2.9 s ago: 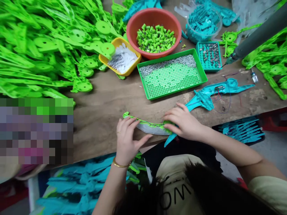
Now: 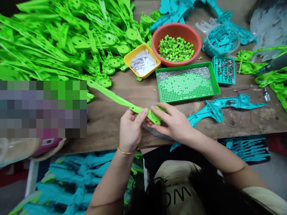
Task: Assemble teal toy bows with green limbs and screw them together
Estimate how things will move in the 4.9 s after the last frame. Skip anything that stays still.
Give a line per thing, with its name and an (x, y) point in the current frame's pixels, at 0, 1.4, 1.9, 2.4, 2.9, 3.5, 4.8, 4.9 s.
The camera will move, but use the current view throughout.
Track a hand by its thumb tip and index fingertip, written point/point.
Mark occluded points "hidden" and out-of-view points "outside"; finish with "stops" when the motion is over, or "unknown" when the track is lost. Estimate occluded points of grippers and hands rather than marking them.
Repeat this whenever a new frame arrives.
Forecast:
teal bow body with wires: (213, 109) (213, 109) (213, 109) (213, 109) (216, 109) (214, 107) (219, 109) (220, 110)
long green limb half with translucent blade: (157, 131) (157, 132) (157, 132) (157, 131) (160, 135) (151, 138) (141, 150) (140, 151)
long green limb cover: (123, 102) (157, 126) (156, 127) (157, 126) (156, 128) (147, 134) (140, 147) (139, 148)
left hand: (145, 109)/(143, 112) (136, 119)/(135, 116) (138, 117)/(136, 114) (138, 118)/(137, 115) (155, 129)/(149, 124) (150, 136)/(143, 127) (150, 149)/(148, 143) (150, 149)/(148, 144)
right hand: (155, 125)/(152, 109) (175, 141)/(171, 128) (175, 139)/(170, 128) (176, 140)/(171, 130) (174, 143)/(172, 126) (160, 142)/(168, 135) (161, 147)/(161, 141) (158, 148)/(158, 142)

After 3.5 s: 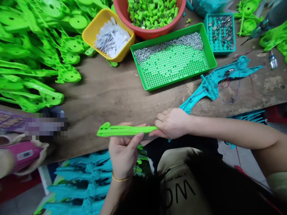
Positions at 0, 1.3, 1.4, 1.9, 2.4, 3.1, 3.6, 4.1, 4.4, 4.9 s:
teal bow body with wires: (209, 85) (215, 87) (217, 88) (230, 91) (266, 81) (241, 62) (212, 100) (192, 99) (196, 99) (225, 100)
long green limb half with translucent blade: (139, 134) (127, 149) (126, 151) (122, 151) (122, 118) (142, 112) (136, 133) (136, 120) stops
long green limb cover: (134, 130) (125, 146) (124, 148) (121, 148) (118, 104) (137, 96) (136, 125) (139, 114) stops
left hand: (136, 132)/(127, 123) (139, 145)/(135, 140) (140, 145)/(136, 141) (148, 147)/(138, 136) (184, 150)/(179, 124) (58, 149)/(108, 125) (98, 112)/(100, 123) (150, 110)/(146, 104) (194, 115)/(189, 102) (211, 99)/(213, 90)
right hand: (150, 136)/(161, 125) (151, 142)/(151, 135) (147, 143)/(148, 136) (163, 133)/(164, 124) (155, 104)/(180, 105) (165, 102)/(187, 105) (150, 123)/(158, 116) (236, 72)/(231, 67) (277, 61)/(272, 59) outside

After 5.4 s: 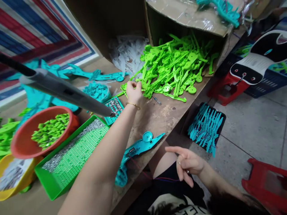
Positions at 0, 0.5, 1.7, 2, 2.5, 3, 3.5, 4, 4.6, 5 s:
short green limb half: (137, 76) (148, 120) (157, 129) (156, 125) (156, 125) (157, 122) (159, 118) (158, 121) (157, 128) (156, 121)
left hand: (143, 80)/(144, 82) (150, 140)/(146, 131) (155, 147)/(155, 136) (167, 141)/(171, 137) (157, 132)/(156, 134) (155, 121)/(157, 121) (157, 124)/(161, 124) (157, 125)/(155, 120) (153, 126)/(156, 124) (157, 126)/(157, 118)
right hand: (182, 164)/(164, 153) (174, 141)/(173, 140) (173, 152)/(172, 149) (166, 145)/(165, 146) (158, 130)/(156, 126) (159, 116)/(159, 117) (159, 115)/(158, 115) (163, 121)/(158, 118) (159, 125)/(157, 124) (162, 127)/(157, 125)

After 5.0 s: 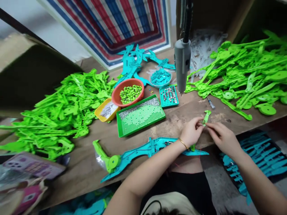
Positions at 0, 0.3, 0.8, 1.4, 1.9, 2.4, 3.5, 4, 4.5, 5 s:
short green limb half: (204, 122) (205, 122) (203, 124) (203, 126) (204, 126) (203, 125) (202, 128) (203, 125) (204, 124) (205, 123)
left hand: (204, 128)/(206, 119) (201, 129)/(204, 119) (199, 129)/(201, 126) (197, 133)/(199, 133) (197, 139)/(199, 138) (196, 139)/(199, 135) (192, 141)/(193, 138) (192, 140)/(192, 139) (184, 142)/(188, 139) (186, 145)/(188, 145)
right hand: (208, 131)/(204, 126) (207, 129)/(201, 126) (206, 129)/(203, 129) (200, 133)/(199, 133) (201, 134)/(200, 135) (199, 133)/(197, 129) (207, 135)/(202, 127) (196, 137)/(195, 137) (194, 137)/(194, 138) (193, 137)/(196, 138)

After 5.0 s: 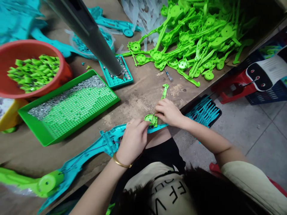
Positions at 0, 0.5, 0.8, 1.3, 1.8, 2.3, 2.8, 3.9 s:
teal bow body with wires: (109, 142) (109, 142) (109, 142) (109, 142) (109, 142) (109, 142) (109, 142) (99, 147)
short green limb half: (162, 99) (162, 98) (163, 99) (162, 103) (160, 102) (160, 103) (158, 106) (154, 105)
left hand: (146, 126)/(150, 125) (140, 129)/(145, 122) (137, 129)/(142, 122) (137, 125)/(141, 121) (135, 123)/(140, 120) (126, 126)/(134, 122) (125, 124)/(135, 124) (123, 124)/(134, 126)
right hand: (155, 115)/(157, 115) (154, 115)/(157, 115) (153, 113)/(156, 115) (147, 119)/(146, 119) (143, 117)/(143, 117) (143, 118)/(141, 119) (137, 128)/(137, 123) (134, 138)/(135, 126)

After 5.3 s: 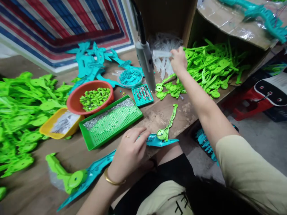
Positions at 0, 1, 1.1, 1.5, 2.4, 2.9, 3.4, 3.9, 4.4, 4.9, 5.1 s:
short green limb half: (170, 124) (169, 124) (169, 123) (168, 122) (168, 122) (169, 123) (169, 125) (170, 124) (170, 123) (171, 123) (178, 123)
short translucent blade insert: (162, 54) (174, 122) stops
short green limb cover: hidden hidden hidden hidden hidden hidden hidden hidden (218, 68) (226, 83) (214, 93)
left hand: (144, 141)/(151, 134) (173, 144)/(164, 131) (173, 144)/(164, 131) (174, 144)/(164, 132) (172, 144)/(170, 132) (170, 144)/(170, 133) (168, 143)/(168, 132) (169, 143)/(167, 131) (168, 142)/(167, 131) (170, 142)/(167, 130) (177, 141)/(176, 130)
right hand: (171, 57)/(170, 54) (176, 117)/(179, 117) (175, 118)/(179, 117) (173, 119)/(179, 120) (175, 116)/(180, 116) (177, 106)/(178, 105) (180, 86)/(174, 83) (217, 76)/(220, 71) (221, 64)/(222, 64) (244, 85)/(245, 89) (229, 105)/(230, 107)

